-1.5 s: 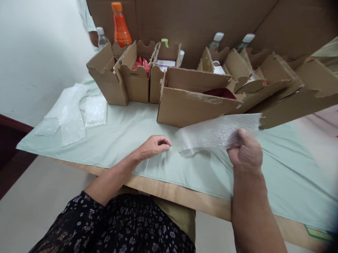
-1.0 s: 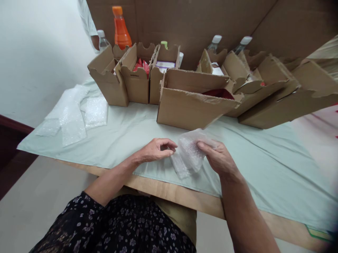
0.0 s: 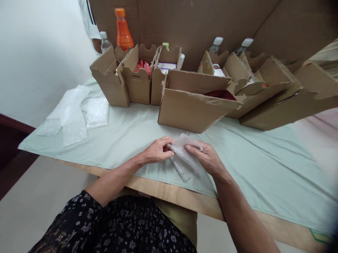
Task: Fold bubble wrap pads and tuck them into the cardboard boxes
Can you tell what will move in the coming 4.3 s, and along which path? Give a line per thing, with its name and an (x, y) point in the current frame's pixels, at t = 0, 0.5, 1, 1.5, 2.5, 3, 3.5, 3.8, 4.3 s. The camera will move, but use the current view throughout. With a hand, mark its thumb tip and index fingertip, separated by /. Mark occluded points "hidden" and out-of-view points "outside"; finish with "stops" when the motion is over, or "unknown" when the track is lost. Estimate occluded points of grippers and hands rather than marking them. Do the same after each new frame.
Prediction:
clear bubble wrap strip: (184, 155) (184, 147) (175, 143) (174, 146) (173, 147) (173, 148) stops
left hand: (171, 154)/(176, 151) (170, 145)/(172, 146) (159, 141)/(166, 141) (159, 140)/(168, 140) (161, 145)/(169, 142) (164, 146)/(169, 144) (164, 146)/(170, 145) (165, 148)/(170, 145) (162, 144)/(167, 140)
right hand: (184, 146)/(184, 150) (186, 147)/(183, 150) (178, 152)/(173, 154) (178, 160)/(169, 160) (176, 156)/(170, 155) (177, 155)/(169, 153) (177, 155)/(169, 153) (180, 154)/(173, 152) (181, 160)/(176, 160)

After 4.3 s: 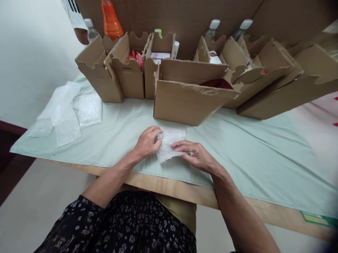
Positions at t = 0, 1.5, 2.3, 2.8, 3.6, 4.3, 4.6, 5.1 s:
clear bubble wrap strip: (171, 144) (178, 147) (178, 142) (171, 143) (176, 143) (173, 153) (172, 158) (171, 153)
left hand: (159, 139)/(164, 134) (165, 137)/(166, 133) (154, 140)/(156, 137) (153, 150)/(159, 142) (151, 142)/(155, 134) (154, 128)/(160, 125) (165, 138)/(174, 135) (156, 183)/(170, 167)
right hand: (178, 154)/(173, 155) (205, 152)/(194, 153) (211, 137)/(201, 135) (188, 148)/(182, 143) (199, 143)/(199, 136) (188, 180)/(180, 163) (184, 194)/(176, 185) (188, 172)/(180, 170)

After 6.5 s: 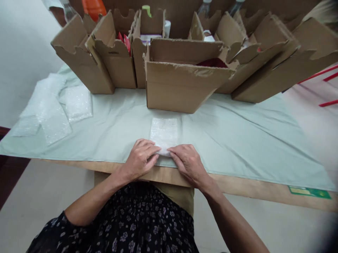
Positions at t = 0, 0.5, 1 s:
left hand: (156, 153)/(162, 150) (157, 145)/(160, 137) (155, 141)/(159, 136)

